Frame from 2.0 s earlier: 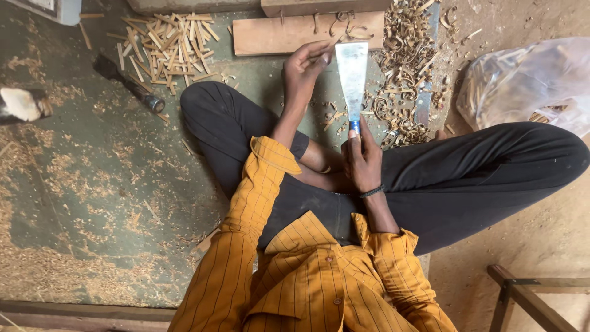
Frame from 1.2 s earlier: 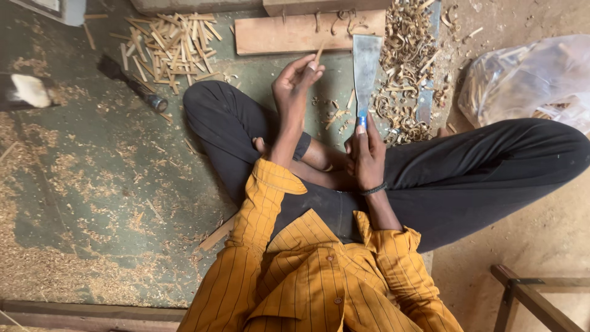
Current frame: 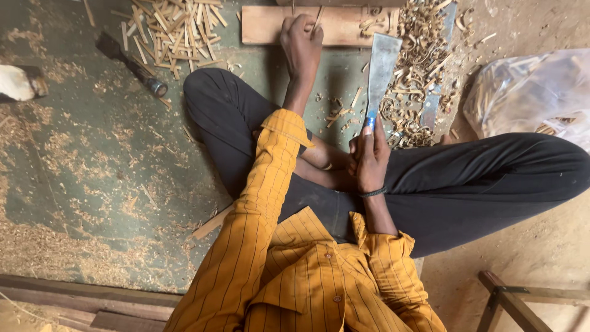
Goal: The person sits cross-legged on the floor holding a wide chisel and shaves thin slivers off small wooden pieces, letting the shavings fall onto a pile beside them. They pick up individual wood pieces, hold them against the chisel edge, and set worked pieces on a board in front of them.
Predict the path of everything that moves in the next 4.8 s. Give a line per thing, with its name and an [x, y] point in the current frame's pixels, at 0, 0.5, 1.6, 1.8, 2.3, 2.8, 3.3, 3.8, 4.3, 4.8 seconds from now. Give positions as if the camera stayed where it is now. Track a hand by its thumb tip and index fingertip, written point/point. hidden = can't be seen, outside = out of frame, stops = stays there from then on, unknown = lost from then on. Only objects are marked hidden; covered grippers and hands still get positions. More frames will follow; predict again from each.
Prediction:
wide chisel with blue collar: [378, 83] [367, 86] [320, 53] [320, 47] [377, 87] [366, 87] [328, 80] [327, 76] [329, 52] [327, 77]
small wooden stick: [317, 19] [322, 16] hidden hidden [318, 24] [328, 14] stops
left hand: [320, 23]/[314, 17] [324, 20]/[318, 20] [325, 53]/[317, 32] [316, 50]/[309, 28] [326, 33]/[318, 18] [330, 16]/[324, 21] [322, 60]/[319, 49] [327, 74]/[327, 63] [329, 44]/[331, 33] [320, 67]/[321, 58]
right hand: [368, 129]/[375, 109] [359, 129]/[370, 107] [322, 88]/[333, 65] [325, 81]/[334, 59] [371, 123]/[361, 114] [358, 127]/[354, 118] [329, 120]/[341, 91] [326, 111]/[338, 84] [329, 89]/[341, 62] [328, 114]/[338, 88]

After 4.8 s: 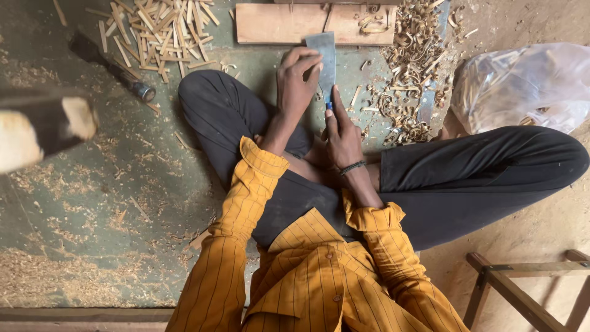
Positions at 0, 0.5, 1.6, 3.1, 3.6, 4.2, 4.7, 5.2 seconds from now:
wide chisel with blue collar: [326, 76] [343, 89] [406, 75] [497, 71] [498, 83] [480, 80] [474, 71] [471, 69]
small wooden stick: [327, 18] [326, 22] [368, 74] [191, 10] hidden hidden hidden hidden
small wooden stick: hidden hidden hidden hidden hidden outside [316, 8] [377, 18]
left hand: [318, 66]/[319, 56] [323, 37]/[314, 22] [352, 83]/[351, 71] [189, 23]/[185, 12] unknown
right hand: [329, 113]/[338, 87] [343, 128]/[346, 117] [388, 121]/[369, 117] [470, 124]/[448, 113] [469, 130]/[447, 117] [457, 129]/[437, 115] [440, 124]/[435, 107] [441, 117]/[435, 102]

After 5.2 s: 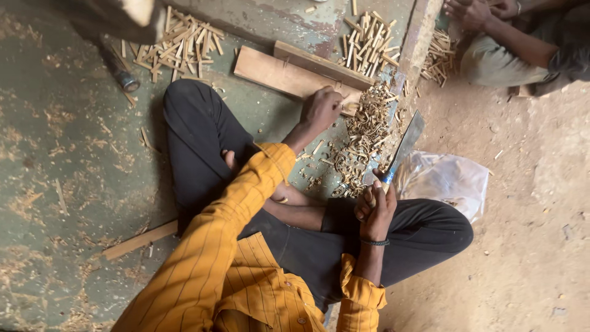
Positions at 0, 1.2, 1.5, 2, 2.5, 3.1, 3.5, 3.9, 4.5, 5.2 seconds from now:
wide chisel with blue collar: [402, 153] [305, 131] [304, 130] [306, 103] [352, 146] [340, 138] [340, 138] [321, 135] [302, 130] [305, 106]
small wooden stick: [344, 100] [313, 85] [313, 85] [314, 83] [314, 81] [310, 80] [311, 81] [314, 84] stops
left hand: [337, 101]/[337, 100] [308, 132]/[307, 114] [308, 131]/[308, 112] [311, 96]/[315, 80] [317, 93]/[316, 98] [310, 87]/[304, 82] [310, 91]/[309, 82] [312, 93]/[307, 81] [310, 128]/[310, 110] [308, 98]/[313, 85]
right hand: [377, 183]/[375, 171] [304, 161]/[312, 147] [301, 158]/[309, 146] [302, 119]/[294, 124] [341, 167]/[325, 172] [328, 162]/[314, 168] [326, 163]/[313, 168] [313, 164]/[312, 157] [299, 159]/[304, 150] [302, 131]/[296, 128]

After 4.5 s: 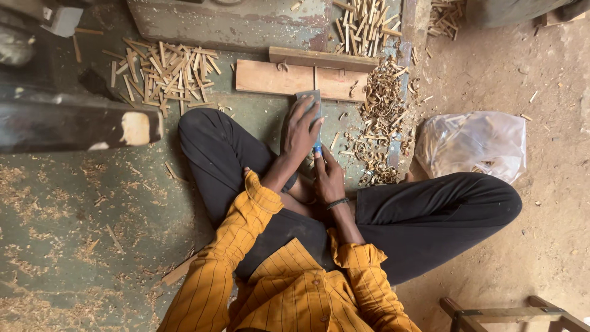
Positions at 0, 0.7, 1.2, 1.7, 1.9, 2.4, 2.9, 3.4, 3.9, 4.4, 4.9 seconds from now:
wide chisel with blue collar: [313, 124] [311, 100] [356, 134] [351, 130] [350, 130] [361, 135] [370, 136] [387, 137] [380, 141] [361, 132] [319, 129]
small wooden stick: [315, 78] [318, 78] [320, 78] [186, 52] hidden hidden hidden hidden hidden hidden hidden
left hand: [321, 120]/[317, 103] [313, 92]/[315, 77] [317, 84]/[312, 80] [197, 67]/[175, 53] [229, 74]/[226, 67] [311, 99]/[308, 83] [350, 109]/[360, 93] [359, 44]/[377, 32] outside [309, 84]/[307, 77] [308, 120]/[306, 107]
right hand: [317, 154]/[320, 144] [314, 126]/[307, 124] [346, 163]/[334, 169] [338, 161]/[329, 165] [337, 162]/[328, 166] [344, 165]/[334, 167] [352, 167]/[341, 168] [361, 170]/[352, 169] [360, 169]/[350, 169] [338, 168]/[343, 161] [324, 164]/[326, 151]

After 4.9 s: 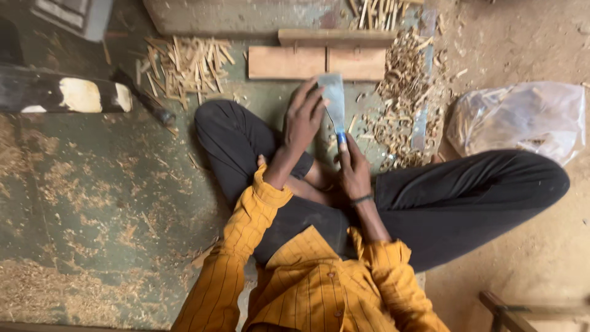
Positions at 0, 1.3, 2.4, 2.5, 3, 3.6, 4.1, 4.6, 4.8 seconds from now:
wide chisel with blue collar: [336, 111] [330, 85] [334, 109] [329, 106] [322, 105] [363, 102] [384, 94] [382, 86] [385, 87]
small wooden stick: [326, 60] [326, 60] [326, 60] [326, 60] [326, 60] [311, 70] [347, 122] [341, 140] [335, 138]
left hand: [324, 102]/[321, 88] [329, 87]/[326, 64] [314, 67]/[313, 62] [321, 91]/[320, 80] [331, 99]/[327, 85] [316, 73]/[313, 61] [340, 124]/[339, 122] [339, 143]/[335, 138] [338, 141]/[335, 136]
right hand: [343, 147]/[346, 133] [336, 105]/[332, 103] [334, 145]/[344, 125] [331, 143]/[339, 123] [326, 135]/[334, 119] [358, 139]/[344, 146] [357, 124]/[357, 135] [353, 125]/[358, 129] [354, 125]/[358, 127]

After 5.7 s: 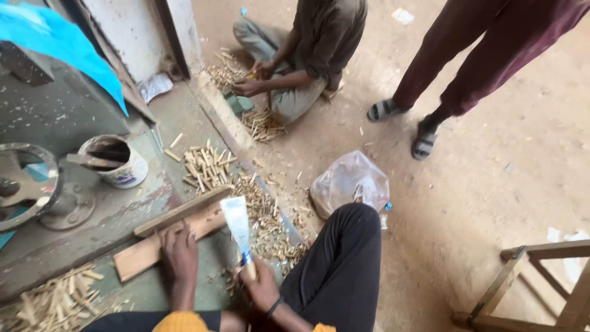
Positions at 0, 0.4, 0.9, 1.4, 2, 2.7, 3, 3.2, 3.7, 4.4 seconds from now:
wide chisel with blue collar: [241, 233] [223, 244] [225, 249] [207, 261] [191, 248] [285, 216] [288, 212] [282, 218] stops
small wooden stick: hidden hidden hidden [187, 224] [187, 224] [177, 238] [78, 285] hidden hidden hidden
left hand: [193, 230]/[188, 222] [194, 233]/[189, 220] [187, 236]/[183, 220] [178, 247]/[176, 236] [187, 238]/[182, 227] [177, 236]/[169, 231] [87, 278]/[79, 278] [160, 216]/[151, 208] [199, 167]/[202, 162] [183, 213]/[182, 210]
right hand: [238, 268]/[242, 263] [229, 279]/[235, 272] [231, 283]/[243, 269] [223, 285]/[225, 275] [202, 269]/[206, 259] [287, 251]/[286, 258] [291, 244]/[287, 250] [287, 250]/[282, 256] [284, 253]/[281, 258] [279, 253]/[281, 255]

